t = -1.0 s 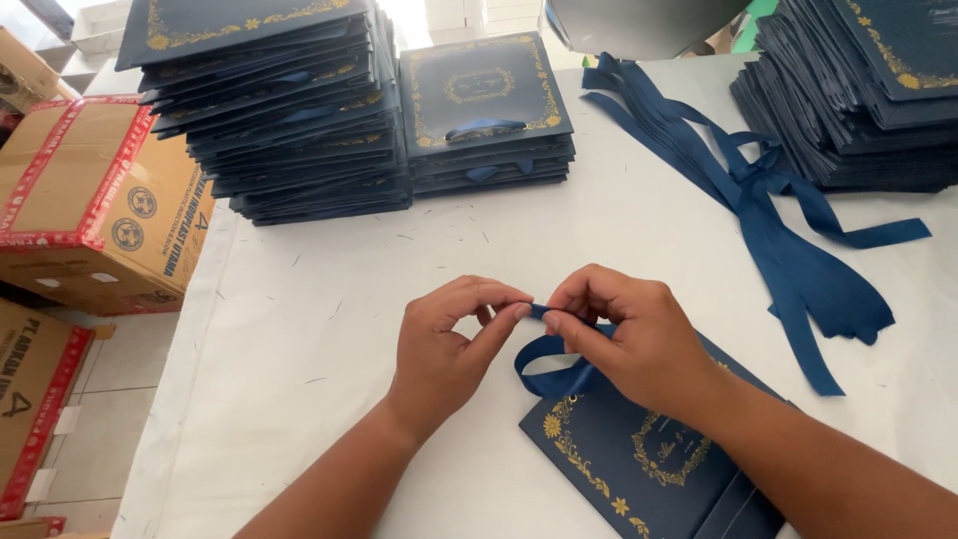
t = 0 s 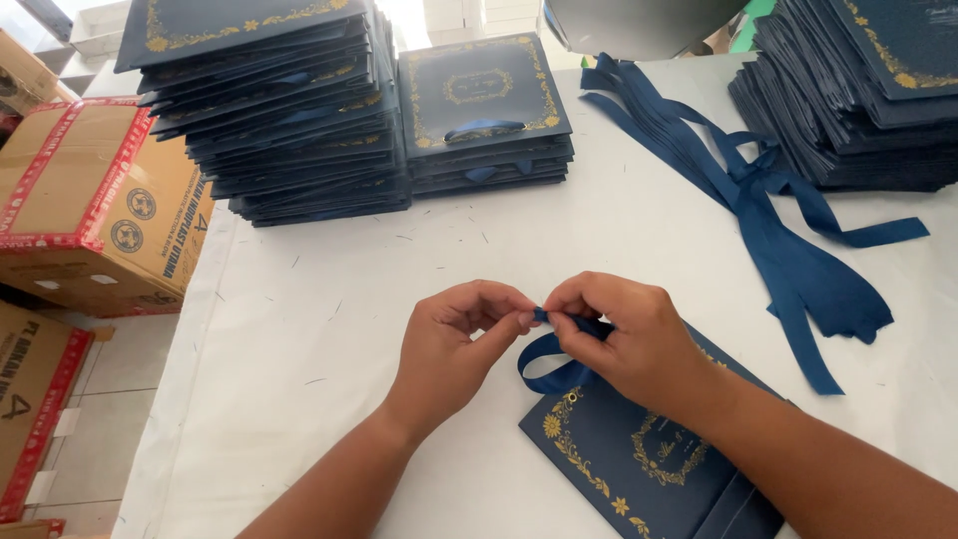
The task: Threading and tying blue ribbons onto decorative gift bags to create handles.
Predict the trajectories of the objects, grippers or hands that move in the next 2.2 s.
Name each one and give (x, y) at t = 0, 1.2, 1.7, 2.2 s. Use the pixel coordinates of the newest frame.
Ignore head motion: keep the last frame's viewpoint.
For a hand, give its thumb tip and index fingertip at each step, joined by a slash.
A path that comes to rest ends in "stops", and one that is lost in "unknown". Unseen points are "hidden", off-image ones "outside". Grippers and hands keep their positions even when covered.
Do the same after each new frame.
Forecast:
blue satin ribbon: (539, 346) (541, 346) (688, 329) (756, 320)
navy gift bag with gold floral print: (666, 440) (666, 440) (675, 429) (651, 413)
left hand: (530, 315)/(537, 303) (526, 317)/(534, 309) (600, 443)/(543, 366) (563, 378)/(545, 358)
right hand: (550, 313)/(545, 313) (542, 315)/(541, 310) (804, 247)/(833, 253) (901, 428)/(832, 369)

